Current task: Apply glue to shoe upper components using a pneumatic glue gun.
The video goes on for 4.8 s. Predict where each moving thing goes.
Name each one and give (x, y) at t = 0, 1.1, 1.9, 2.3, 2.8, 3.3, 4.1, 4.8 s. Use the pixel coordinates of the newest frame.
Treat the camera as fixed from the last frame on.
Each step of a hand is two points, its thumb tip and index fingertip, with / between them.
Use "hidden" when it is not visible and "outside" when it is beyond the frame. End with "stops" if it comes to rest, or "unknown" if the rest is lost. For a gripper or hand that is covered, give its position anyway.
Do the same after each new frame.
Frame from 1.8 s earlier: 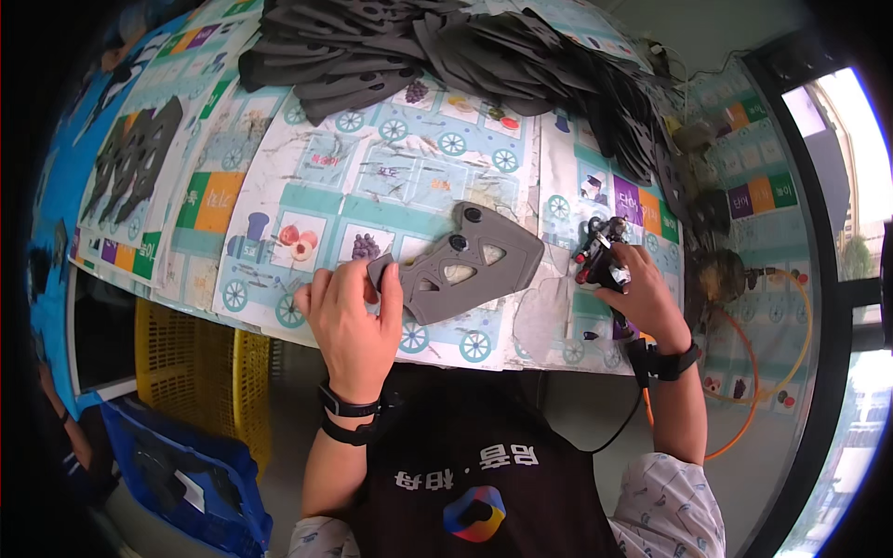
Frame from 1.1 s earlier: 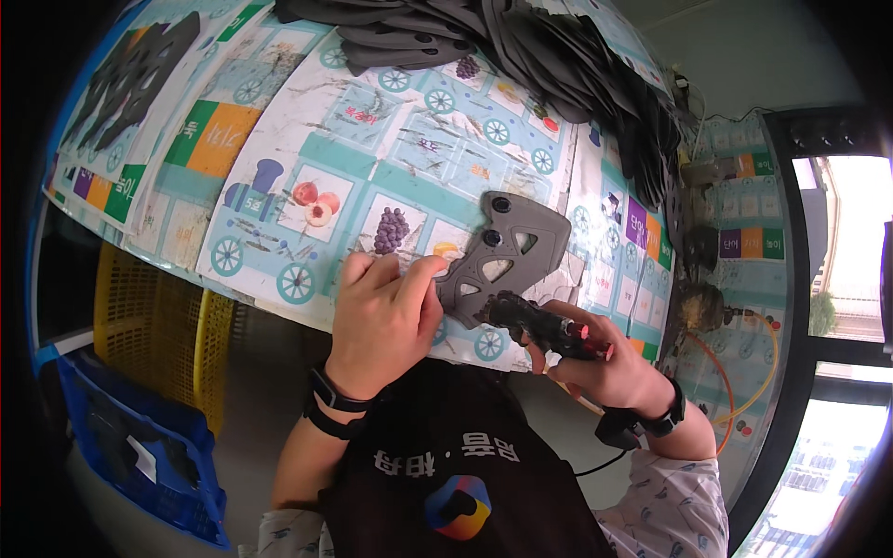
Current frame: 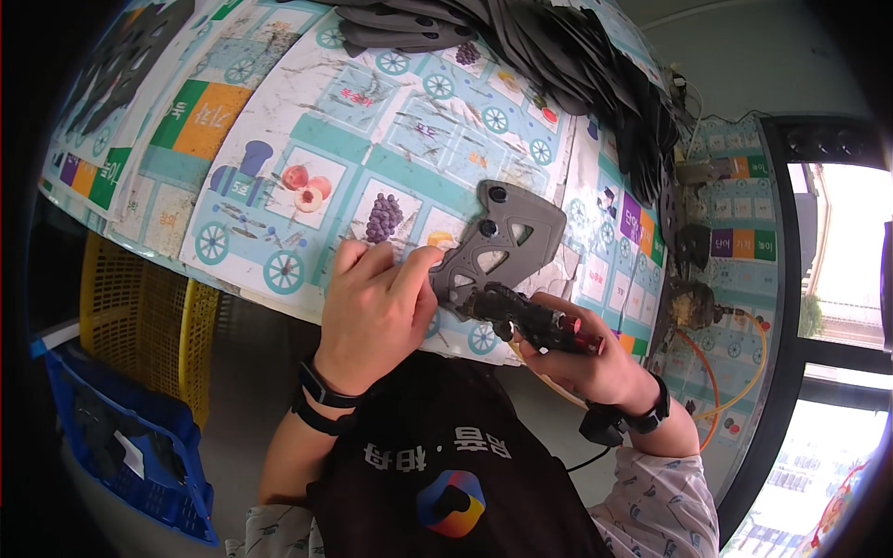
black and red pneumatic glue gun: (536, 321) (577, 304) (602, 278) (606, 265) (602, 252) (589, 249) (591, 280) (564, 285)
right hand: (534, 362)/(524, 338) (564, 347)/(555, 313) (587, 323)/(578, 293) (595, 308)/(587, 282) (588, 293)/(583, 277) (578, 297)/(571, 271) (582, 326)/(574, 295) (552, 328)/(541, 287)

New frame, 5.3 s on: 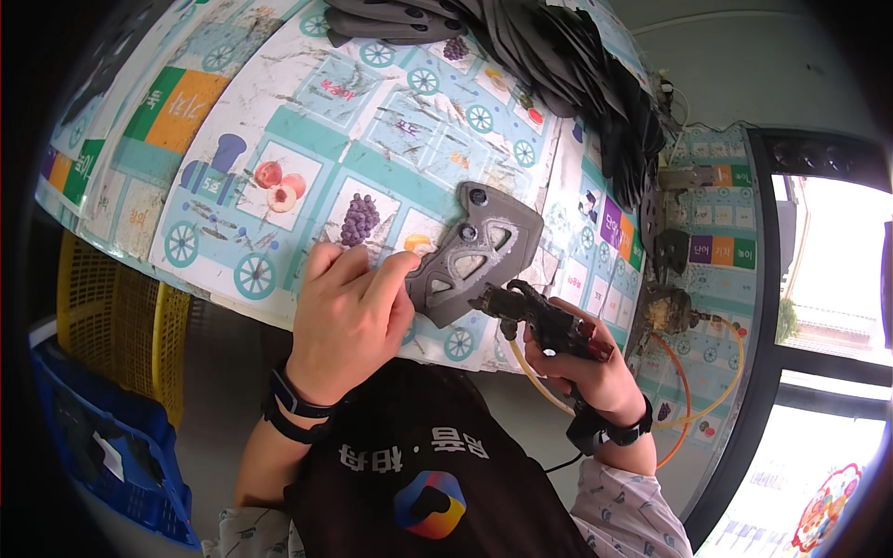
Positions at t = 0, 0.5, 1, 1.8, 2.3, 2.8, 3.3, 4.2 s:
black and red pneumatic glue gun: (546, 321) (529, 326) (606, 278) (619, 294) stops
gray shoe upper piece with cutouts: (479, 251) (482, 252) (472, 238) hidden outside stops
gray shoe upper piece with cutouts: hidden hidden hidden hidden hidden outside (527, 404) (581, 304)
left hand: (395, 282)/(413, 258) (399, 280)/(420, 260) (385, 274)/(382, 232) unknown
right hand: (538, 364)/(527, 323) (522, 362)/(511, 312) (598, 299)/(606, 269) (548, 327)/(562, 310) (554, 342)/(563, 332) (565, 338)/(576, 325) (542, 359)/(553, 324) (561, 333)/(565, 306)

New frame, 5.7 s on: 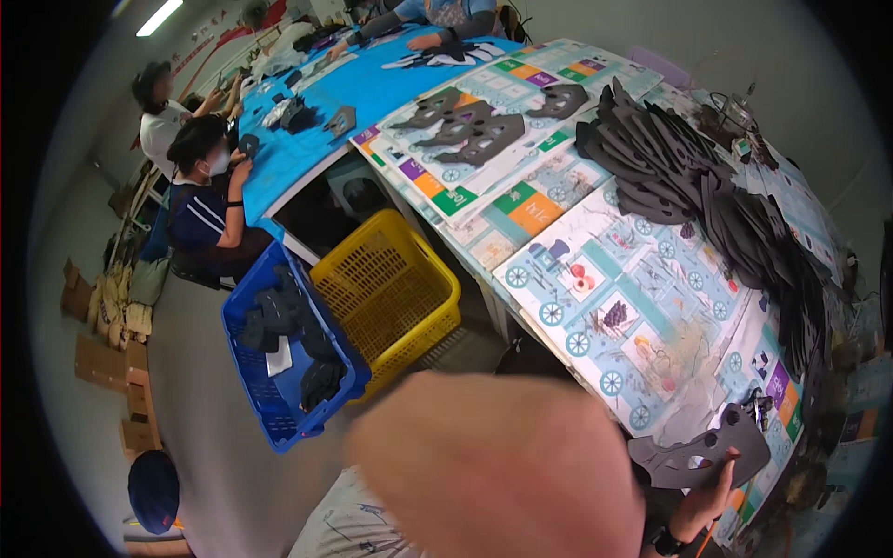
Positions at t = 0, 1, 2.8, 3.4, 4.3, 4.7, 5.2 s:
gray shoe upper piece with cutouts: (705, 455) (694, 374) (671, 385) stops
left hand: (622, 495)/(638, 452) (643, 358)/(646, 339) outside (395, 462)/(430, 451) (413, 519)/(439, 519) (453, 513)/(467, 502) (445, 502)/(471, 500)
right hand: (729, 469)/(732, 453) (725, 403)/(734, 394) unknown

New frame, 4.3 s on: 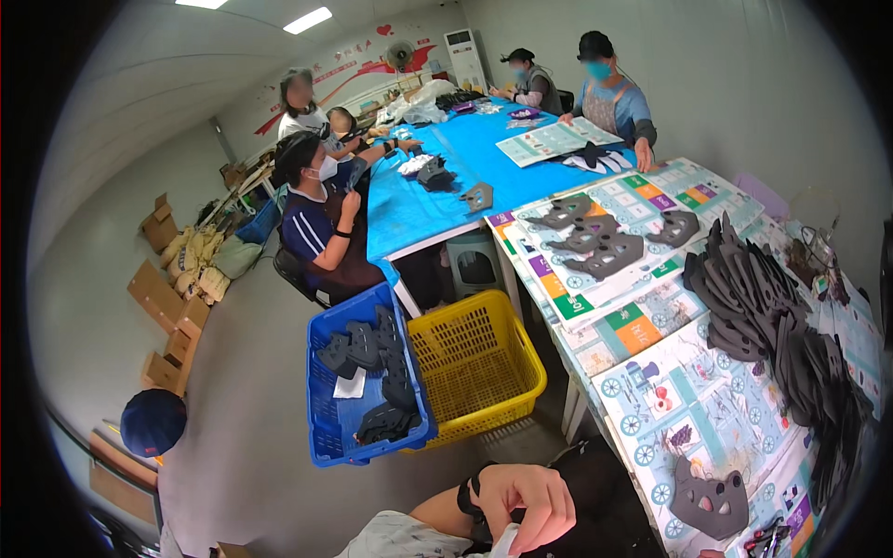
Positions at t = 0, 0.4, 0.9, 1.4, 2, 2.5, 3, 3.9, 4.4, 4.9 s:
left hand: (493, 546)/(509, 553) (524, 550)/(535, 546) (525, 538)/(541, 544) (522, 536)/(538, 542) (535, 340)/(497, 257) (480, 432)/(527, 412) outside outside outside outside
right hand: (698, 556)/(699, 554) (705, 557)/(702, 556) (701, 552)/(699, 551) outside/(700, 557) outside outside outside unknown

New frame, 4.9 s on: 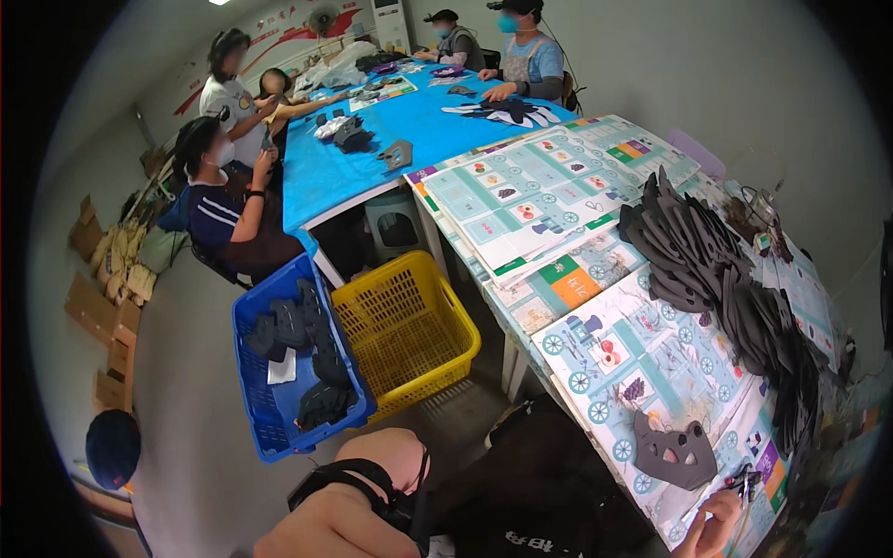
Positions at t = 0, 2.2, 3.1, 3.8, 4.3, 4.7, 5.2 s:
black and red pneumatic glue gun: (744, 487) (741, 486) (738, 489) (742, 490) (758, 481) (706, 463) (693, 465)
gray shoe upper piece with cutouts: (675, 453) (676, 452) (677, 453) (673, 456) (690, 441) stops
left hand: outside (641, 435)/(637, 415) (658, 427)/(660, 419) (652, 431)/(659, 419) (652, 430)/(655, 423) (644, 436)/(656, 429) (643, 436)/(655, 430)
right hand: (725, 508)/(726, 507) (722, 507)/(749, 496) (721, 515)/(744, 496) (730, 503)/(747, 487) (737, 534)/(739, 507) (684, 507)/(684, 493) (676, 509)/(676, 495)

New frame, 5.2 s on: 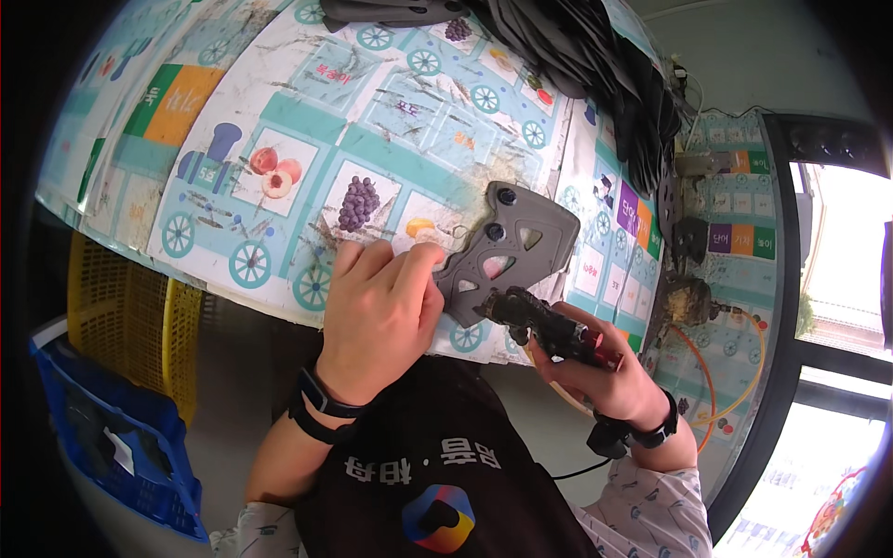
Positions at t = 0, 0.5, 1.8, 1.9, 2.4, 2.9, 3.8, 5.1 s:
black and red pneumatic glue gun: (553, 329) (544, 331) (587, 305) (591, 301) (605, 281) (604, 269) (592, 286) (564, 307)
right hand: (548, 369)/(535, 339) (539, 373)/(528, 348) (577, 346)/(567, 308) (578, 344)/(569, 307) (596, 321)/(586, 299) (594, 309)/(584, 291) (579, 327)/(569, 295) (557, 350)/(546, 308)

